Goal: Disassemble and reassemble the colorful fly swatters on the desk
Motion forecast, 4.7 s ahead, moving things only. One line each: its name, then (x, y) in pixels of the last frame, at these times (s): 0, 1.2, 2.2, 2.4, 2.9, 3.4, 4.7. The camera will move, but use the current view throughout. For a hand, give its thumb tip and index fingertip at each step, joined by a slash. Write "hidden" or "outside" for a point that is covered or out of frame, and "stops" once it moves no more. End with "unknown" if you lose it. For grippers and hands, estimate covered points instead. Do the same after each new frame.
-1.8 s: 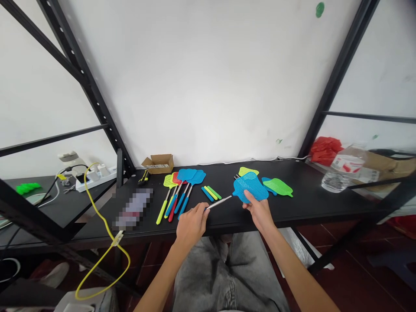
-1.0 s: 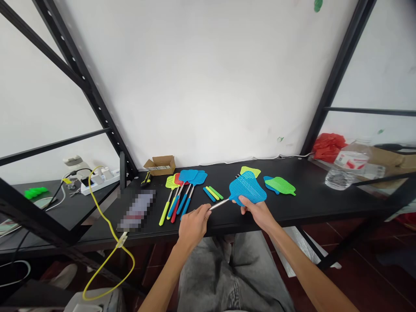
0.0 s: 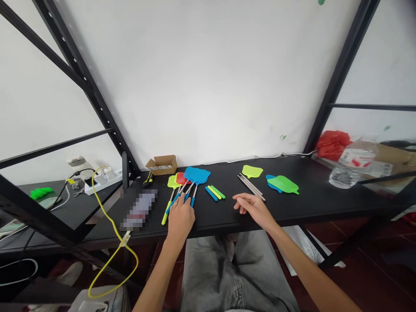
blue swatter handle: (211, 194) (206, 199) (211, 207) (212, 210) (212, 209) (214, 210) (213, 214)
metal rod: (251, 186) (252, 187) (269, 187) (259, 196) (242, 202) (241, 203) (230, 210)
left hand: (188, 206)/(191, 199) (217, 213)/(218, 208) (206, 212)/(215, 201) (208, 212)/(217, 209) (214, 211)/(219, 208) (215, 212)/(221, 208) (221, 213)/(221, 212)
right hand: (238, 198)/(233, 199) (258, 194)/(259, 192) (252, 188)/(248, 186) (249, 190)/(240, 192) (244, 198)/(236, 201) (240, 201)/(234, 203) (235, 206)/(238, 214)

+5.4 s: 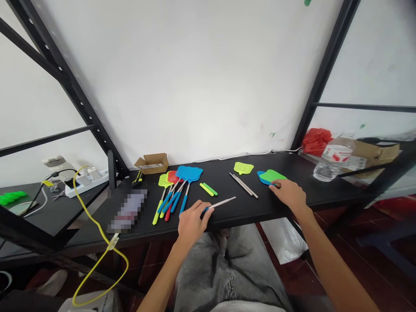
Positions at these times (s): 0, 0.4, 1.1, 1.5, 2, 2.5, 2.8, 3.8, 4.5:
blue swatter head: (261, 177) (260, 181) (260, 179) (269, 166) (226, 189) (227, 200) (233, 208) (248, 179) (246, 180)
green swatter head: (273, 177) (271, 176) (265, 174) stops
right hand: (271, 187)/(272, 184) (271, 187)/(275, 188) (273, 185)/(274, 178) (279, 176)/(278, 172) (241, 194)/(238, 190) (228, 209)/(229, 197) (238, 219)/(235, 206) (256, 183)/(259, 179) (255, 185)/(258, 181)

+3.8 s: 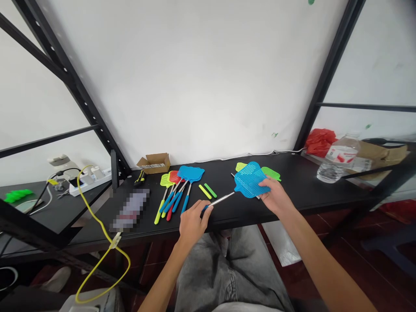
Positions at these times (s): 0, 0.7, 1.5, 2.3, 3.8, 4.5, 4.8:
right hand: (259, 184)/(262, 180) (257, 186)/(260, 182) (255, 188)/(258, 183) (256, 187)/(260, 183) (255, 188)/(255, 184) (253, 188)/(254, 183) (255, 190)/(257, 188)

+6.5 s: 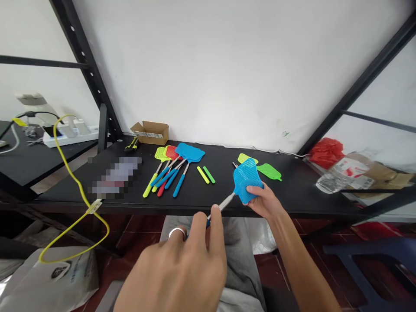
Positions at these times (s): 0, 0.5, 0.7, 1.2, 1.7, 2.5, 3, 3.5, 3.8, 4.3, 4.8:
blue swatter head: (248, 181) (247, 182) (239, 175) (193, 153) (189, 153) stops
blue swatter handle: (207, 222) (189, 240) (186, 193) (167, 174) hidden hidden hidden hidden hidden hidden hidden
metal rod: (226, 203) (224, 206) (207, 187) (179, 165) hidden hidden hidden hidden hidden hidden hidden
yellow swatter handle: (203, 175) (203, 175) (203, 175) (203, 175) (203, 175) (196, 176) (198, 179) (199, 176) (202, 179) (207, 185) (208, 185)
green swatter handle: (209, 174) (209, 174) (209, 174) (209, 174) (209, 174) (209, 174) (205, 179) (246, 193) stops
metal rod: hidden hidden hidden (248, 172) (248, 172) (249, 175) (246, 175) (267, 170) (273, 171) (256, 179) (248, 182)
left hand: (196, 250)/(218, 213) (202, 247)/(220, 214) (185, 195)/(197, 188) (165, 181)/(173, 168) (195, 189)/(186, 178) (202, 188)/(204, 179) (200, 188)/(201, 187) (193, 184)/(199, 174) (194, 185)/(201, 179) (197, 188)/(206, 183) (198, 188)/(208, 183)
right hand: (245, 188)/(246, 188) (245, 189)/(245, 191) (247, 180)/(240, 179) (238, 182)/(231, 177) (245, 181)/(242, 176) (251, 183)/(250, 181) (250, 182)/(250, 183) (266, 174)/(260, 178) (263, 172)/(263, 178) (250, 177)/(241, 178) (244, 183)/(239, 181)

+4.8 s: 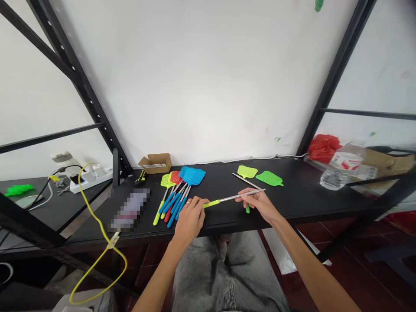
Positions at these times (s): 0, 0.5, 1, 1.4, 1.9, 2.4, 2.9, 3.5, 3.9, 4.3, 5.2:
yellow swatter head: (247, 172) (247, 172) (247, 172) (247, 172) (247, 172) (247, 172) (247, 172) (246, 171) (246, 172) (247, 172) (264, 176)
metal rod: (242, 195) (242, 197) (237, 192) (232, 198) (230, 200) (229, 200) (228, 199) (225, 194) (225, 195) (226, 195) (228, 202)
right hand: (242, 196)/(239, 195) (241, 198)/(237, 196) (248, 187)/(242, 188) (241, 195)/(238, 191) (242, 194)/(242, 199) (241, 194)/(247, 204) (242, 192)/(244, 200) (246, 178)/(251, 163) (247, 179)/(250, 162) (246, 177)/(252, 169) (262, 176)/(263, 176)

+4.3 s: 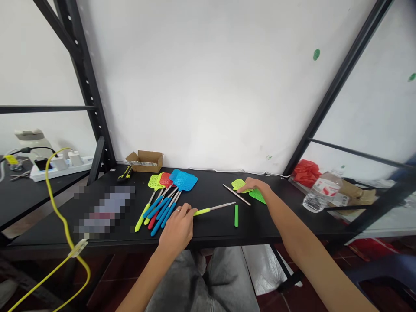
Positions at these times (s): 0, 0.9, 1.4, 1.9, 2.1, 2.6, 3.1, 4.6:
yellow swatter head: (239, 185) (258, 191) (254, 200) (253, 202) (253, 202) (250, 204) (247, 205) (240, 205)
metal rod: (222, 206) (224, 214) (222, 203) (222, 206) (223, 207) (222, 209) (219, 211) (214, 213)
right hand: (238, 189)/(244, 183) (256, 191)/(256, 190) (254, 200)/(252, 197) (253, 201)/(250, 197) (253, 201)/(249, 197) (251, 204)/(246, 198) (247, 205)/(242, 200) (244, 206)/(239, 200)

